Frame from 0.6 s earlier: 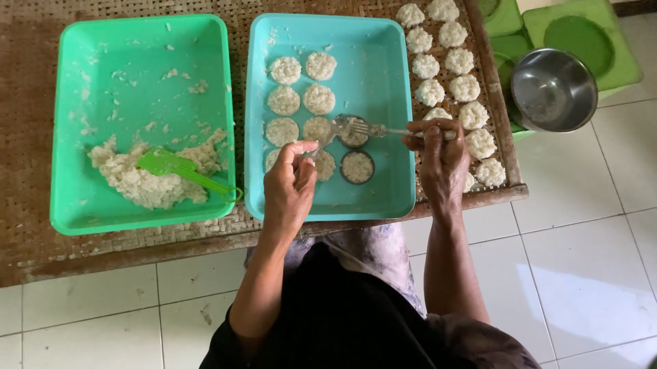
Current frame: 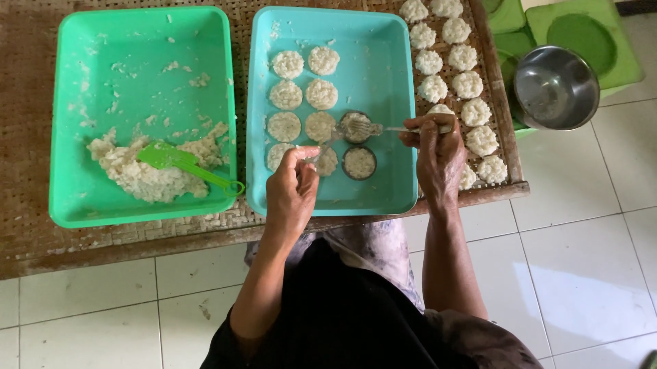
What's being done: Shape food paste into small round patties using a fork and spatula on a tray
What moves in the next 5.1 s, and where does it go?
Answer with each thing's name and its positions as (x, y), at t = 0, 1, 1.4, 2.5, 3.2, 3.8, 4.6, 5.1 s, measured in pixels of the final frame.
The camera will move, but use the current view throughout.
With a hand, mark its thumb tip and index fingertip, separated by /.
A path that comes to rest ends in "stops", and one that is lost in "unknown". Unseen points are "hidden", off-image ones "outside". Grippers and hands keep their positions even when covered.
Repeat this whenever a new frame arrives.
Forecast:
metal fork: (323, 147) (320, 149) (297, 152) (93, 204) (101, 205) (123, 200) (229, 178) (338, 179)
metal fork: (398, 129) (396, 127) (388, 125) (193, 124) (198, 119) (199, 128) (393, 142) (403, 157)
small lump of white food paste: hidden hidden hidden (145, 140) (138, 132) (135, 136) (333, 142) (353, 158)
left hand: (307, 168)/(317, 153) (312, 164)/(319, 151) (284, 176)/(292, 158) (95, 235)/(89, 217) (102, 239)/(96, 220) (122, 227)/(119, 208) (216, 209)/(218, 189) (323, 199)/(330, 183)
right hand: (432, 122)/(417, 125) (430, 117)/(414, 122) (421, 119)/(409, 119) (220, 102)/(212, 106) (241, 99)/(231, 102) (245, 108)/(234, 113) (442, 136)/(431, 136) (437, 151)/(423, 151)

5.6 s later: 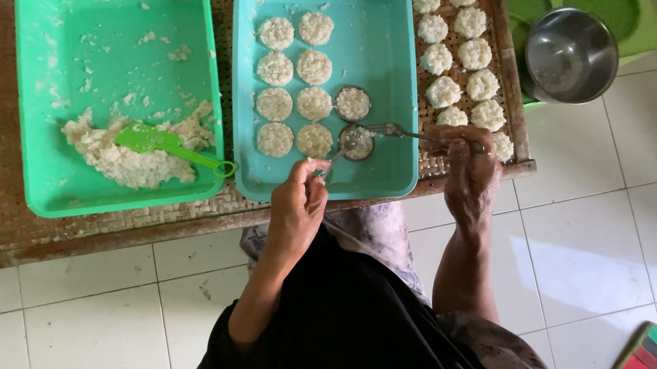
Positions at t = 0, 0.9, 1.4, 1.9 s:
metal fork: (334, 160) (326, 165) (326, 170) (322, 171)
metal fork: (419, 135) (418, 146) (404, 154) (408, 155)
left hand: (316, 182)/(325, 166) (307, 187)/(317, 170) (306, 193)/(316, 175) (303, 196)/(313, 180)
right hand: (458, 134)/(443, 130) (454, 136)/(441, 137) (437, 148)/(422, 150) (442, 153)/(432, 154)

